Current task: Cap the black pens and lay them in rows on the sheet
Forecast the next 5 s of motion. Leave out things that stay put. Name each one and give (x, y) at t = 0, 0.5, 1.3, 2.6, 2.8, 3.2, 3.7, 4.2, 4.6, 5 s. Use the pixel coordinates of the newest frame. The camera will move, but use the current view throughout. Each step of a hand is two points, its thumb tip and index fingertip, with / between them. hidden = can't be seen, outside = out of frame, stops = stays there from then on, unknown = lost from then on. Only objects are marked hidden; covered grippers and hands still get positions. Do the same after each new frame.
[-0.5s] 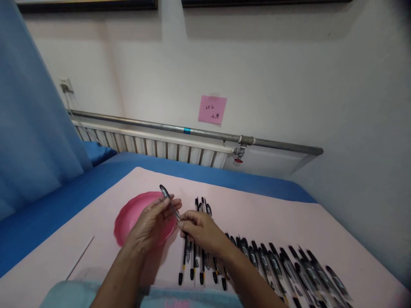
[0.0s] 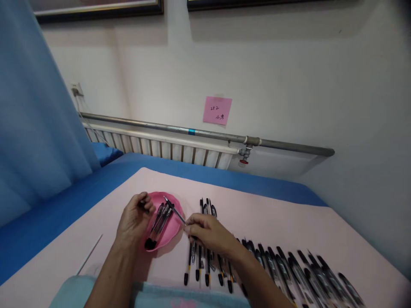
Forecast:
black gel pen: (178, 215) (177, 215) (180, 213) (182, 207) (182, 208) (205, 198) (220, 212) stops
thin ink refill: hidden hidden hidden hidden hidden (149, 197) (165, 204) (182, 212) (192, 211) (222, 211)
clear and black pen cap: (144, 203) hidden hidden (147, 212) (155, 213) (133, 211) (146, 213) (160, 218) hidden hidden
left hand: (149, 194)/(145, 196) (165, 196)/(169, 194) (165, 195)/(169, 193) (153, 196)/(151, 193) (164, 196)/(165, 193) (137, 193)/(135, 191) (152, 197)/(150, 195) (170, 200)/(169, 202) (184, 205)/(184, 204) (186, 209)/(186, 207)
right hand: (187, 229)/(186, 234) (186, 227)/(184, 234) (186, 214)/(180, 224) (189, 216)/(191, 222) (189, 216)/(190, 225) (211, 204)/(209, 210) (224, 217)/(222, 217) (221, 213)/(218, 216) (200, 218)/(197, 222) (226, 214)/(225, 218)

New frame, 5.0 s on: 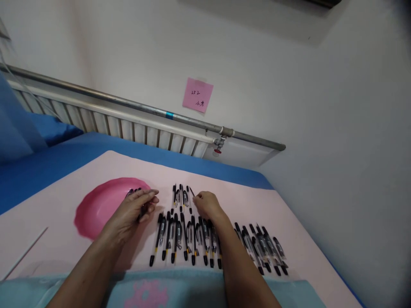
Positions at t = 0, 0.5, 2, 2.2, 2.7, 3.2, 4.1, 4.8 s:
clear and black pen cap: hidden hidden (153, 220) (153, 217) (174, 199) (188, 187) (192, 197) (191, 196)
left hand: (157, 194)/(157, 192) (156, 194)/(157, 192) (165, 198)/(171, 199) (165, 199)/(169, 198) (163, 195)/(165, 189) (146, 184)/(151, 184) (118, 185)/(116, 183) (128, 202)/(125, 206)
right hand: (197, 198)/(196, 201) (195, 200)/(191, 200) (195, 202)/(191, 203) (198, 198)/(194, 200) (158, 216)/(154, 214) (188, 194)/(189, 190) (196, 197)/(195, 198) (195, 193)/(195, 197)

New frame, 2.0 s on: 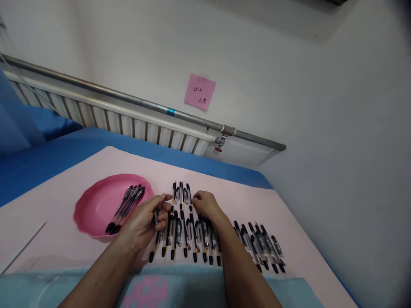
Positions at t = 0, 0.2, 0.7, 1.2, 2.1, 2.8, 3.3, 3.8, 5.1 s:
black gel pen: hidden hidden hidden hidden hidden (126, 198) (127, 196) (149, 190) (148, 199)
clear and black pen cap: (155, 217) (156, 215) (177, 197) (190, 185) (193, 195) stops
left hand: (166, 196)/(172, 196) (166, 196)/(170, 195) (164, 192)/(166, 186) (147, 181)/(152, 180) (119, 181)/(116, 179) (128, 198)/(125, 203) (124, 197)/(124, 201) (145, 181)/(150, 177) (136, 178)/(142, 177)
right hand: (195, 200)/(192, 201) (198, 196)/(194, 198) (158, 213)/(155, 211) (189, 191)/(190, 188) (196, 194)/(195, 195) (195, 191)/(195, 194) (195, 187)/(193, 190) (155, 210)/(152, 216) (155, 215)/(154, 223)

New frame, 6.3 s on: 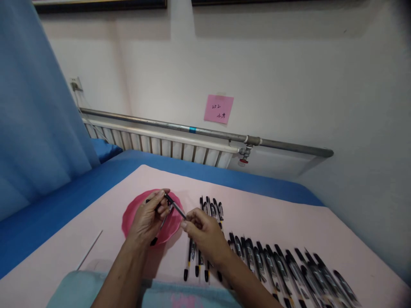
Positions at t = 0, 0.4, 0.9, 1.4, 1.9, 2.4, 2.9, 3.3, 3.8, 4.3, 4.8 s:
black gel pen: (179, 210) (180, 209) (227, 220) (235, 221) (242, 213) (243, 204) (231, 212) (227, 213) (229, 212) stops
thin ink refill: hidden hidden hidden (209, 204) (189, 198) (219, 220) (218, 220) (218, 219) (217, 216) (233, 211) hidden
clear and black pen cap: (148, 201) hidden hidden hidden hidden hidden hidden hidden hidden (198, 208) (203, 211)
left hand: (166, 192)/(168, 191) (166, 191)/(169, 190) (209, 197)/(209, 194) (202, 194)/(202, 194) (178, 186)/(179, 188) (211, 199)/(208, 201) (210, 199)/(207, 202) (209, 199)/(206, 201) (212, 199)/(207, 201) (214, 203)/(210, 205) (220, 210)/(215, 210)
right hand: (183, 221)/(187, 222) (187, 220)/(190, 222) (231, 231)/(232, 237) (235, 228)/(237, 234) (240, 220)/(240, 226) (241, 206)/(238, 212) (233, 214)/(230, 213) (228, 214)/(225, 214) (223, 225)/(220, 227) (235, 215)/(232, 215) (229, 210)/(226, 211)

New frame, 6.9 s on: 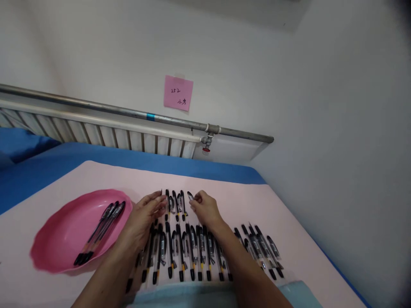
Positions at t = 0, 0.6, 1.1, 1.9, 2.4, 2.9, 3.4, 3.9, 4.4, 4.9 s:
black gel pen: hidden hidden hidden (134, 198) (146, 216) (155, 214) (155, 211) (155, 207) stops
left hand: (164, 197)/(162, 192) (112, 194)/(111, 190) unknown
right hand: (192, 200)/(193, 200) (192, 200)/(190, 200) (189, 202)/(187, 204) (178, 202)/(173, 205) (163, 234)/(162, 237) (166, 228)/(159, 230) (160, 229)/(161, 224) (161, 221)/(163, 218) (162, 216)/(162, 216) (163, 215)/(159, 218)

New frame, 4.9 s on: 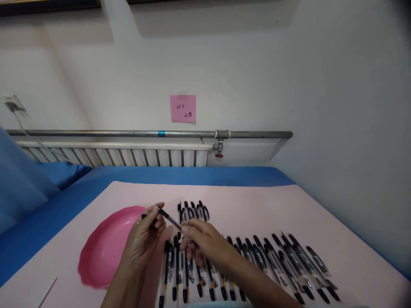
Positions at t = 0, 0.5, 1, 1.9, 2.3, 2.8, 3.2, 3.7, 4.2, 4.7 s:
black gel pen: (173, 222) (176, 220) (178, 222) (173, 219) (174, 219) (180, 222) (180, 220) (174, 223) (214, 210) (213, 213)
left hand: (159, 207)/(162, 203) (144, 207)/(145, 205) (165, 209)/(166, 208) (156, 205)/(159, 204) (157, 207)/(159, 206) (166, 210)/(170, 209) (168, 209)/(171, 209) (158, 207)/(158, 212) unknown
right hand: (184, 230)/(181, 233) (187, 231)/(187, 235) (187, 232)/(187, 236) (187, 231)/(187, 235) (188, 229)/(188, 236) (189, 229)/(188, 235) (188, 228)/(190, 236) (187, 232)/(187, 239) (220, 210)/(220, 214) (217, 215)/(216, 217)

